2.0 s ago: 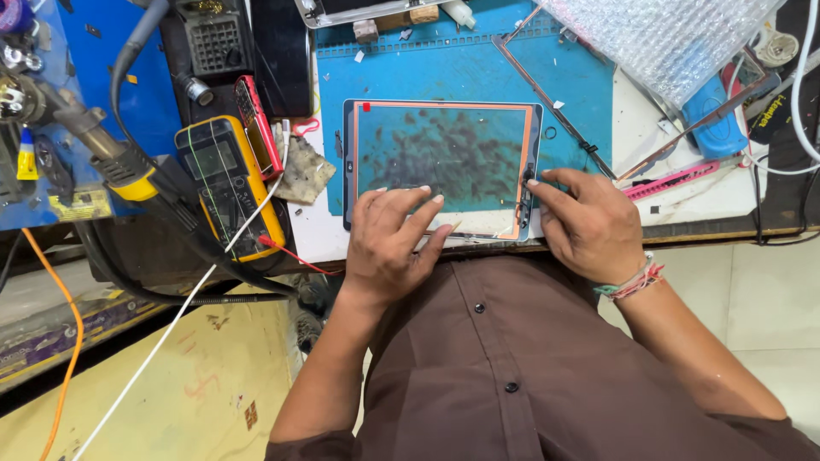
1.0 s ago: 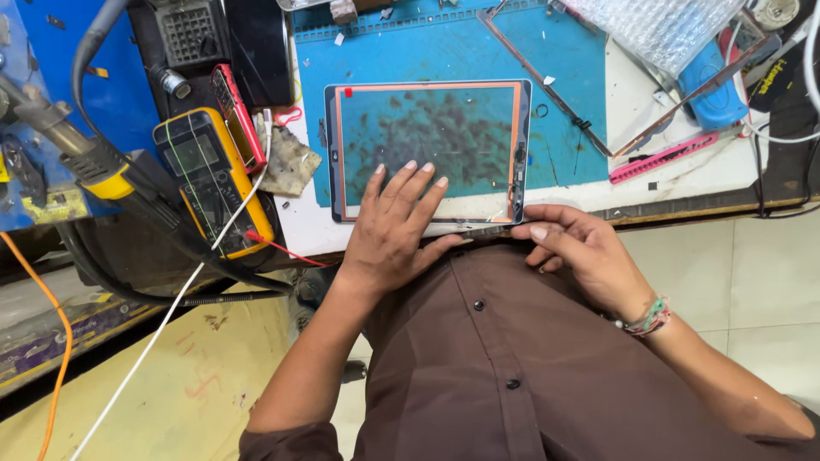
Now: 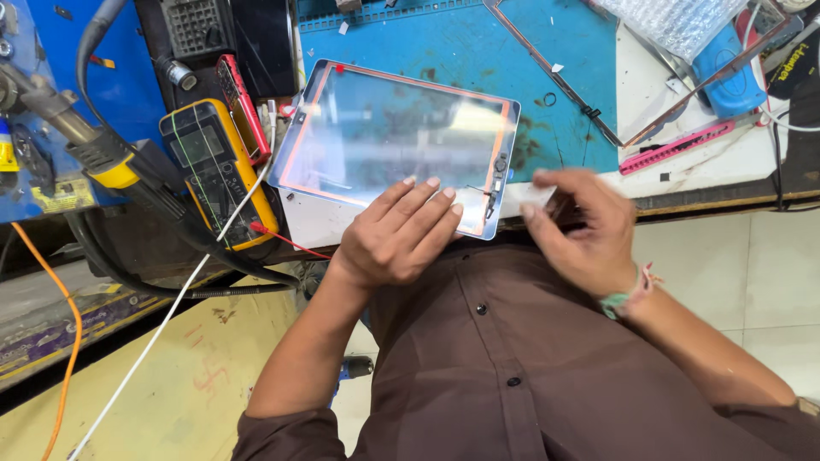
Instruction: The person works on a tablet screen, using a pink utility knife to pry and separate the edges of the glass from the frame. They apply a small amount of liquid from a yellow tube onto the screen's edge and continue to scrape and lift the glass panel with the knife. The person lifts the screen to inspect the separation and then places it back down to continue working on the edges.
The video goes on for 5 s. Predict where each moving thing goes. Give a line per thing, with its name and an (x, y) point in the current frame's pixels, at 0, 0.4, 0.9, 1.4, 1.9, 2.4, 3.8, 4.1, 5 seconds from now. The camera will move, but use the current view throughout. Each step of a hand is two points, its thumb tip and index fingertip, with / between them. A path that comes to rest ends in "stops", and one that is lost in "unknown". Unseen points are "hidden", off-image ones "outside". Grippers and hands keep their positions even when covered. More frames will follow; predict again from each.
tablet glass panel with orange-edged border: (397, 147) (422, 153) (427, 152) (424, 151) (423, 152) (424, 152) (477, 127) (467, 118) (459, 109)
left hand: (452, 221)/(455, 201) (449, 216)/(454, 201) (453, 229)/(454, 208) (454, 229)/(449, 207) (453, 227)/(447, 205) (454, 228)/(449, 206) (413, 152)/(404, 130) (402, 127)/(395, 110) (398, 124)/(391, 110)
right hand: (530, 205)/(536, 180) (539, 161)/(557, 138) (540, 158)/(560, 137) (533, 161)/(555, 137) (533, 161)/(554, 139) (535, 160)/(555, 139) (551, 100)/(573, 66) (551, 90)/(572, 63) (549, 107)/(571, 74)

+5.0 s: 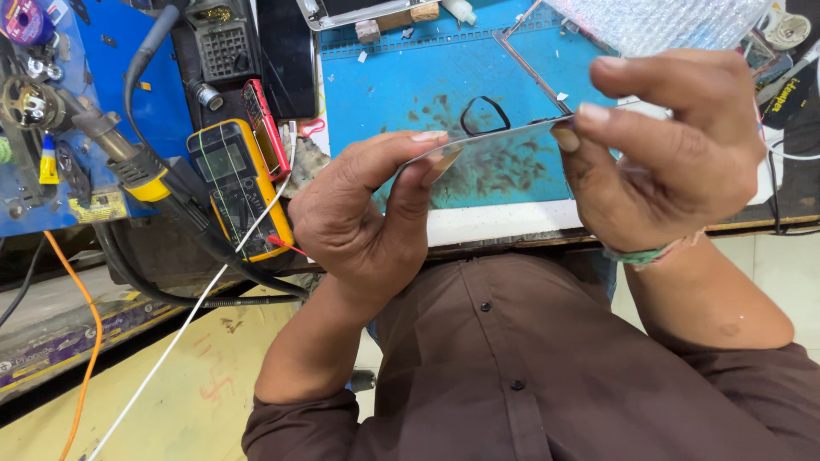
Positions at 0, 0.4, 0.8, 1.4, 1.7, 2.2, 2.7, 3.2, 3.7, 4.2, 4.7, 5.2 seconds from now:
tablet glass panel with orange-edged border: (484, 141) (488, 139) (493, 142) (488, 139) (485, 140) (483, 142) (483, 141) (483, 154) (504, 188) (502, 158) (481, 128) (452, 123)
left hand: (427, 152)/(422, 140) (435, 155)/(419, 143) (444, 179)/(415, 137) (442, 156)/(412, 142) (447, 155)/(414, 140) (452, 158)/(418, 139) (455, 159)/(421, 141) (487, 207)/(429, 141) (493, 247)/(517, 239) (513, 276)/(523, 250) (391, 201)/(392, 146) (399, 153)/(410, 125)
right hand: (569, 143)/(591, 113) (552, 153)/(560, 149) (529, 165)/(537, 155) (575, 122)/(609, 67) (566, 111)/(592, 79) (566, 107)/(595, 83) (569, 107)/(598, 83) (549, 132)/(585, 88) (778, 157)/(648, 146) (617, 177)/(578, 147) (599, 187)/(569, 157) (611, 141)/(585, 124)

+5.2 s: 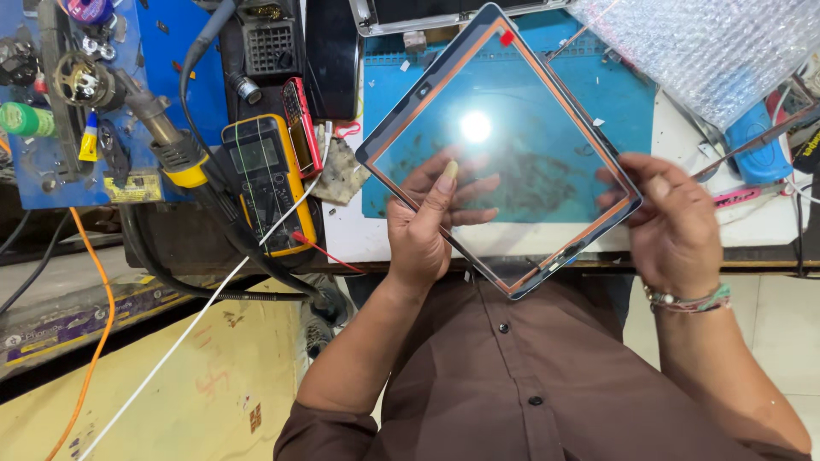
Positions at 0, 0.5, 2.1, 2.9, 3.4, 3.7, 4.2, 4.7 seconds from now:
tablet glass panel with orange-edged border: (500, 151) (508, 159) (515, 161) (516, 150) (510, 167) (511, 165) (489, 151) (475, 137)
left hand: (447, 175)/(459, 150) (469, 166)/(488, 142) (477, 157)/(500, 139) (465, 154)/(481, 129) (464, 175)/(482, 147) (468, 178)/(485, 152) (429, 155)/(445, 127) (409, 151)/(423, 121)
right hand: (654, 183)/(628, 164) (612, 103)/(630, 58) unknown

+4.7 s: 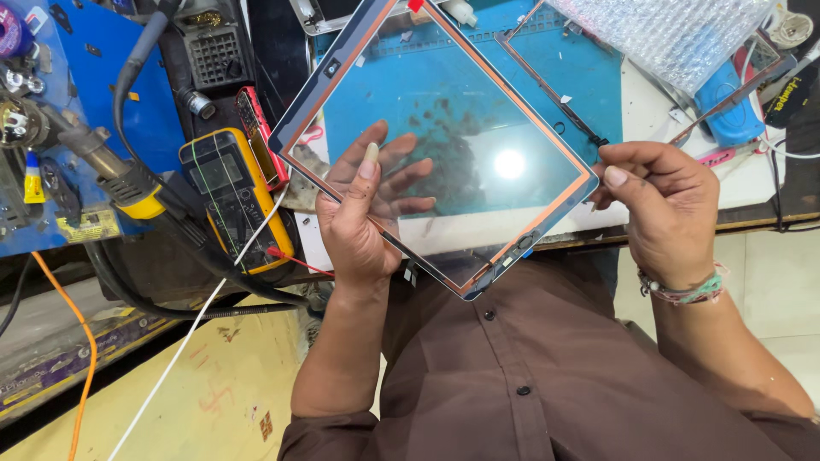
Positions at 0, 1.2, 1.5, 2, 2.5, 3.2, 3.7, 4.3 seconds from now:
tablet glass panel with orange-edged border: (434, 138) (423, 146) (426, 148) (431, 150) (434, 153) (437, 168) (452, 177) (750, 4)
left hand: (367, 161)/(379, 126) (372, 161)/(383, 131) (375, 157)/(388, 130) (385, 156)/(397, 131) (381, 157)/(394, 131) (400, 201)/(414, 166) (419, 201)/(435, 171) (423, 202)/(442, 180)
right hand: (613, 174)/(608, 153) (575, 199)/(577, 188) (577, 201)/(577, 193) (574, 213)/(576, 200) (587, 220)/(587, 209) (577, 188)/(564, 192) (555, 196)/(537, 184) (713, 113)/(729, 87)

